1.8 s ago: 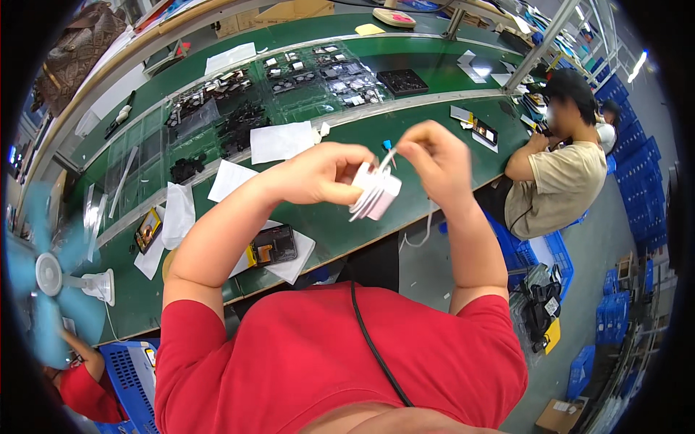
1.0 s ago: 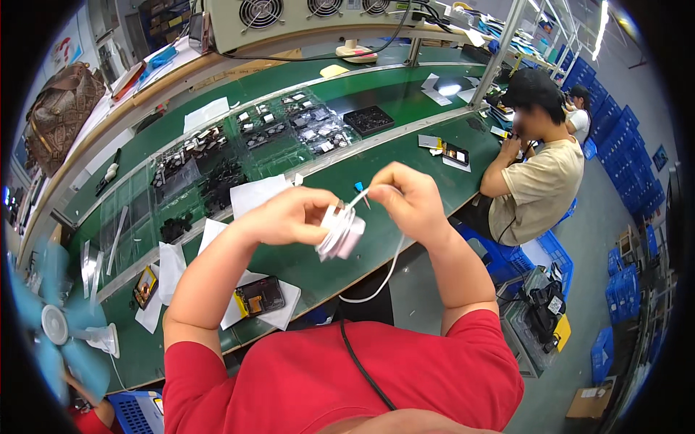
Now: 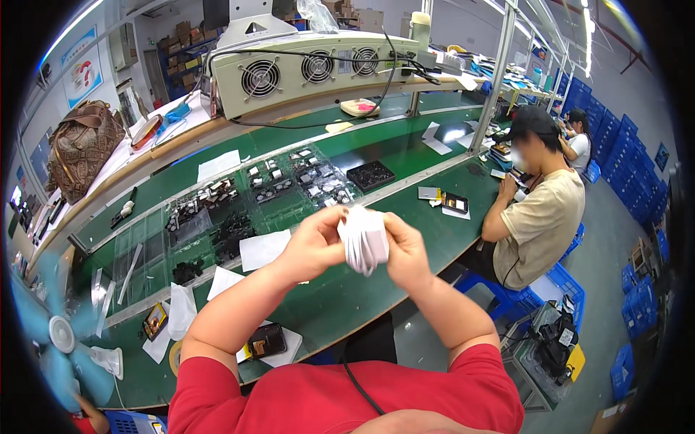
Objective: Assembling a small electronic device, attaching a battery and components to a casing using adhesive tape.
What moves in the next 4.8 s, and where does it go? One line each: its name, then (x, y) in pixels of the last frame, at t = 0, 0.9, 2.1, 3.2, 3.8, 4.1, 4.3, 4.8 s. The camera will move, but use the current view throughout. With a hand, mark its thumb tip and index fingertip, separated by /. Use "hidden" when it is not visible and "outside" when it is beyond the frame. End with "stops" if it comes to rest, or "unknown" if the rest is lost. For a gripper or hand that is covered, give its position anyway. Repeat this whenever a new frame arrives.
white charger with cable: (365, 239) (367, 12) hidden hidden hidden hidden hidden hidden
black device casing: (266, 342) (266, 342) (266, 342) (258, 337) (251, 332) (244, 331) (234, 333) (234, 333)
silver battery with yellow edge and copper coil: (242, 354) (242, 354) (242, 354) (245, 342) (236, 332) stops
left hand: (358, 249)/(363, 226) (270, 303)/(271, 285) (217, 382)/(218, 382) (261, 357)/(250, 328) (247, 351)/(243, 325) (253, 354)/(238, 327) (233, 349)/(217, 327) (209, 366)/(183, 349)
right hand: (377, 228)/(367, 218) (370, 12)/(378, 0) (305, 242)/(305, 239) (269, 275)/(266, 270) (286, 249)/(288, 228) (288, 251)/(287, 223) (288, 248)/(288, 229) (266, 254)/(275, 251)

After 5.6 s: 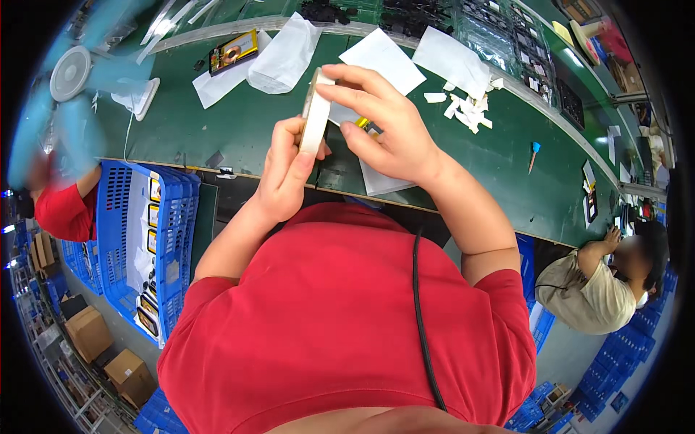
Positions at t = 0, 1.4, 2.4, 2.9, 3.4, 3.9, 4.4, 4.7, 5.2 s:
yellow tape roll: (316, 113) (327, 102) (262, 119) stops
black device casing: (372, 130) (372, 130) (372, 130) (383, 143) (381, 142) (381, 140) (381, 140) (378, 139) (376, 138)
white adhesive tape strip: hidden hidden (399, 149) (386, 151) stops
left hand: (313, 154)/(312, 125) (348, 138)/(336, 99) (307, 142)/(289, 111) (369, 194)/(379, 168) (371, 193)/(384, 162) (377, 197)/(384, 162) (374, 188)/(372, 165) (369, 183)/(367, 167) (366, 181)/(367, 166)
right hand: (345, 123)/(321, 88) (356, 126)/(358, 113) (410, 133)/(409, 131) (393, 135)/(393, 134) (394, 136)/(395, 134) (392, 140)/(394, 130) (396, 152)/(396, 144) (388, 163)/(392, 160) (394, 169)/(395, 166)

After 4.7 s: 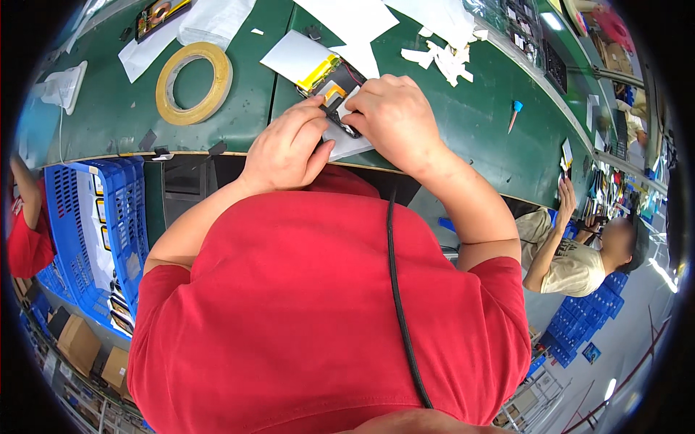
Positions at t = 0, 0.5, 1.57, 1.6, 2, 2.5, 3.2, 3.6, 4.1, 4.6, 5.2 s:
silver battery with yellow edge and copper coil: (299, 60) (299, 60) (299, 60) (299, 60) (299, 60) (299, 60) (299, 60) (299, 60) (299, 60) (299, 60) (320, 63)
white adhesive tape strip: (347, 103) (345, 101) (343, 110) (343, 110) (342, 114) (343, 114) (343, 114) (343, 114) (343, 114) (379, 101) (455, 58)
left hand: (328, 144)/(324, 126) (325, 142)/(324, 125) (326, 141)/(323, 131) (326, 141)/(322, 131) (326, 141)/(323, 130) (327, 141)/(321, 131) (327, 142)/(322, 131) (328, 142)/(323, 130) (328, 143)/(325, 130) (327, 143)/(324, 131) (332, 70)/(340, 48)
right hand: (350, 119)/(355, 115) (358, 126)/(358, 123) (355, 122)/(356, 121) (354, 122)/(355, 121) (352, 111)/(352, 108) (357, 118)/(353, 116) (352, 118)/(352, 113) (353, 114)/(356, 113) (356, 119)/(355, 114) (366, 100)/(369, 96) (461, 55)/(456, 43)

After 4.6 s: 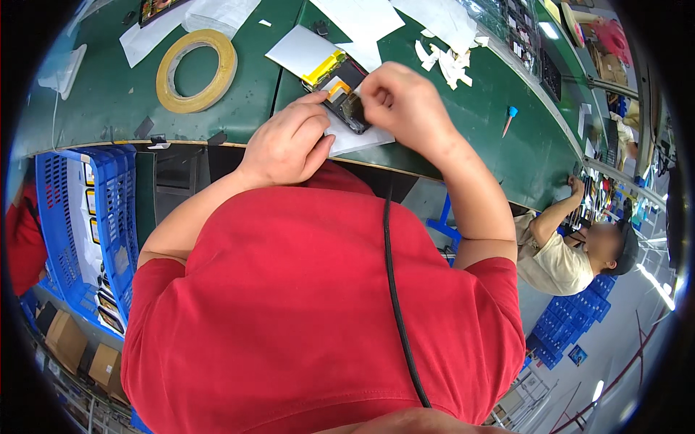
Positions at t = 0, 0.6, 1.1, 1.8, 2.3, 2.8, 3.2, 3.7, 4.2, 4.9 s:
black device casing: (346, 95) (354, 94) (351, 105) (352, 108) (356, 111) stops
silver battery with yellow edge and copper coil: (304, 55) (326, 59) (305, 64) (274, 75) (275, 78) (275, 83) stops
white adhesive tape strip: (382, 100) (457, 63) hidden hidden hidden hidden hidden hidden hidden hidden
left hand: (328, 138)/(326, 126) (338, 66)/(347, 45) (334, 74)/(336, 58) (353, 80)/(350, 76) (359, 83)/(355, 77) (364, 88)/(359, 82) stops
right hand: (370, 98)/(373, 94) (463, 61)/(460, 48) (379, 91)/(382, 79) (380, 104)/(376, 96) (381, 95)/(382, 91) (379, 106)/(382, 94) (382, 104)/(382, 94) (383, 102)/(386, 92) (382, 104)/(380, 97) (384, 98)/(384, 94)

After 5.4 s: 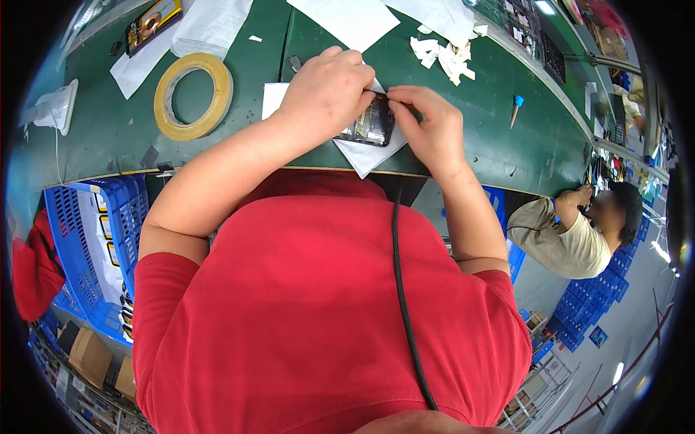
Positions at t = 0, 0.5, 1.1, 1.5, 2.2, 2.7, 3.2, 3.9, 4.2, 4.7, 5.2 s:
black device casing: (364, 120) (363, 121) (363, 121) (365, 122) (360, 118) (353, 114) (352, 114) (354, 114) (354, 114) (349, 114) (347, 111)
silver battery with yellow edge and copper coil: (275, 100) (275, 99) (274, 98) (274, 98) (270, 97) hidden hidden hidden hidden (267, 75) (313, 52)
right hand: (394, 104)/(392, 94) (385, 106)/(384, 100) (386, 105)/(387, 99) (384, 101)/(388, 93) (379, 96)/(388, 96) (380, 99)/(386, 96) (380, 100)/(385, 97) (381, 98)/(384, 97) (379, 98)/(384, 93) (378, 105)/(384, 100) (371, 112)/(380, 104)

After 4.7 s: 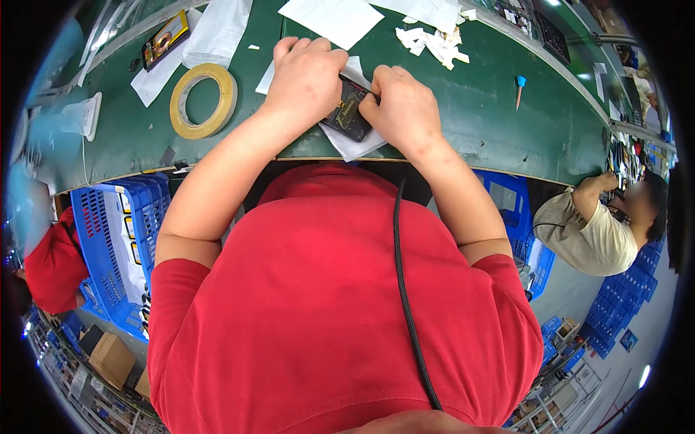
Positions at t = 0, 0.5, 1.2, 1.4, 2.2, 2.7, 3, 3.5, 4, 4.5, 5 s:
black device casing: (347, 109) (344, 105) (344, 104) (344, 104) (357, 108) (360, 110) (359, 110) (367, 103) (357, 106) stops
silver battery with yellow edge and copper coil: (268, 79) (306, 54) (318, 51) (319, 53) (333, 61) (334, 62) (335, 62) (372, 82) (379, 101) stops
white protective sheet: (354, 144) (353, 140) (353, 133) (378, 136) stops
left hand: (326, 69)/(332, 67) (337, 97)/(338, 77) (300, 37)/(286, 24) (301, 43)/(289, 26) (321, 62)/(314, 42) (324, 64)/(319, 42) (325, 63)/(320, 42) (364, 108)/(361, 67) (328, 126)/(355, 74) (331, 130)/(350, 72) (333, 130)/(347, 73)
right hand: (375, 97)/(380, 92) (369, 105)/(377, 97) (366, 75)/(370, 55) (351, 85)/(364, 36) (386, 136)/(383, 123) (389, 131)/(386, 121) (391, 131)/(388, 125) (361, 114)/(377, 47) (390, 129)/(400, 73) (391, 126)/(394, 80) (388, 132)/(393, 85)

